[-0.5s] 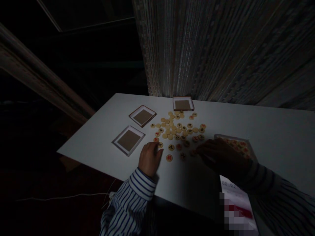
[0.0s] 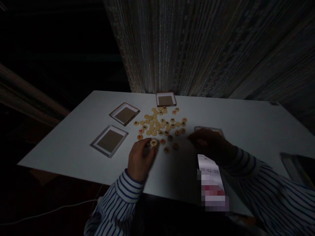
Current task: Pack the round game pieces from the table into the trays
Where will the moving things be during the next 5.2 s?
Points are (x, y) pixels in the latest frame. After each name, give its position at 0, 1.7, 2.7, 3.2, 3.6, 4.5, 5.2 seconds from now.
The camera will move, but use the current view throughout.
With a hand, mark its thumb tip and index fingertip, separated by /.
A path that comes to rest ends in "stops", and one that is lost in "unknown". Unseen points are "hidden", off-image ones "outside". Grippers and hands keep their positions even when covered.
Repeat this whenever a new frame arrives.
left hand: (156, 146)/(152, 140) (203, 151)/(203, 150) (196, 150)/(197, 149) (189, 159)/(192, 156) (169, 162)/(170, 157) (153, 153)/(152, 147) (153, 152)/(152, 145)
right hand: (193, 141)/(187, 141) (210, 150)/(204, 146) unknown

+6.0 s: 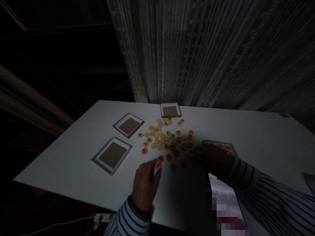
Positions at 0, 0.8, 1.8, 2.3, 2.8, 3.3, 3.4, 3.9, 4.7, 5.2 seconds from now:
left hand: (159, 170)/(158, 161) (158, 169)/(158, 160) (144, 151)/(145, 145) (143, 152)/(145, 149) (153, 154)/(151, 148) (147, 163)/(147, 160) (147, 164)/(147, 160) (145, 160)/(145, 152) (153, 150)/(152, 151) (156, 151)/(153, 152)
right hand: (195, 157)/(191, 156) (186, 153)/(184, 152) (164, 150)/(162, 148) (160, 149)/(159, 147) (152, 148)/(152, 151) (154, 149)/(155, 147) (154, 149)/(156, 147) (154, 148)/(156, 147) (169, 137)/(167, 136) (187, 123)/(184, 124)

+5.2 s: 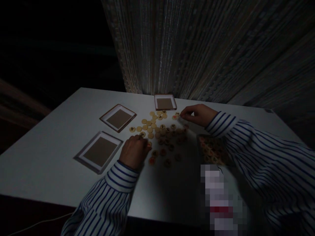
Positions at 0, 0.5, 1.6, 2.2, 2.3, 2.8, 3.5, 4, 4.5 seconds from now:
round wooden game piece with black character: hidden hidden hidden hidden hidden hidden (160, 123) (167, 120) (203, 131)
left hand: (149, 146)/(146, 147) (148, 147)/(145, 147) (155, 135)/(154, 127) (157, 128)/(155, 127) (157, 125)/(154, 127) (159, 123)/(156, 123) (156, 122)/(156, 123) (165, 118)/(167, 124) (205, 127)/(200, 127)
right hand: (182, 117)/(179, 117) (177, 130)/(174, 128) (160, 124)/(159, 125) (172, 117)/(172, 119) (173, 119)/(172, 121) (167, 124)/(165, 121) (163, 127)/(162, 124) (169, 125)/(166, 119) (209, 136)/(203, 129)

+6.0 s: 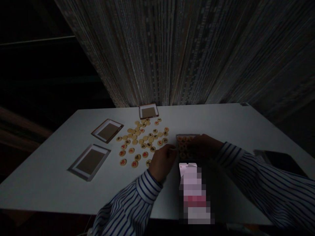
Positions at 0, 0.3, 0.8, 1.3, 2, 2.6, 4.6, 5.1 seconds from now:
round wooden game piece: hidden hidden hidden hidden (142, 139) (148, 137) hidden hidden
left hand: (175, 151)/(176, 148) (175, 152)/(176, 149) (135, 147)/(139, 145) (132, 146)/(136, 143) (143, 146)/(142, 137) (151, 142)/(149, 137) (189, 152)/(192, 150) (145, 155)/(149, 153)
right hand: (189, 149)/(187, 149) (190, 148)/(190, 151) (166, 140)/(163, 139) (152, 142)/(151, 142) (144, 138)/(143, 138) (149, 137)/(151, 137) unknown

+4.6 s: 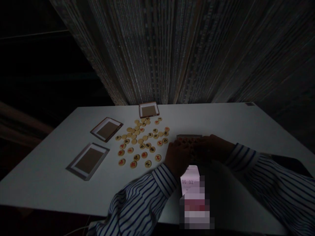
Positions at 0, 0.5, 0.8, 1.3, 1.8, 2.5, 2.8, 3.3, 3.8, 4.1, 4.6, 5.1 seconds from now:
round wooden game piece with black character: (127, 141) (127, 141) (127, 141) (127, 142) (125, 142) (172, 142) hidden hidden hidden hidden hidden hidden
left hand: (190, 154)/(193, 151) (143, 157)/(148, 154) (116, 151)/(121, 147) (110, 147)/(115, 142) (119, 142)/(124, 140) (170, 145)/(172, 145) (192, 146)/(195, 145) (180, 148)/(182, 145) (181, 148)/(181, 145) (179, 148)/(180, 145) (120, 147)/(122, 142) (116, 139)/(117, 141)

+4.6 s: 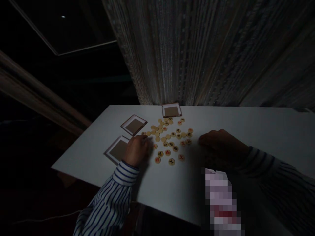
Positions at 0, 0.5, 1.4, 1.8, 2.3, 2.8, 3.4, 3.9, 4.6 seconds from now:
round wooden game piece with black character: (144, 134) (144, 134) (199, 146) hidden hidden hidden hidden hidden hidden
left hand: (148, 142)/(149, 137) (143, 135)/(143, 136) (200, 154)/(200, 144) (222, 152)/(225, 151) (226, 145)/(228, 147) (205, 147)/(206, 147) (201, 148)/(201, 148) (194, 156)/(196, 155) (157, 147)/(159, 146)
right hand: (203, 145)/(200, 146) (163, 141)/(161, 142) (203, 150)/(200, 150) (230, 154)/(225, 151) (238, 150)/(230, 145) (233, 151)/(226, 147) (233, 151)/(225, 148) (234, 148)/(227, 145) (210, 140)/(206, 140)

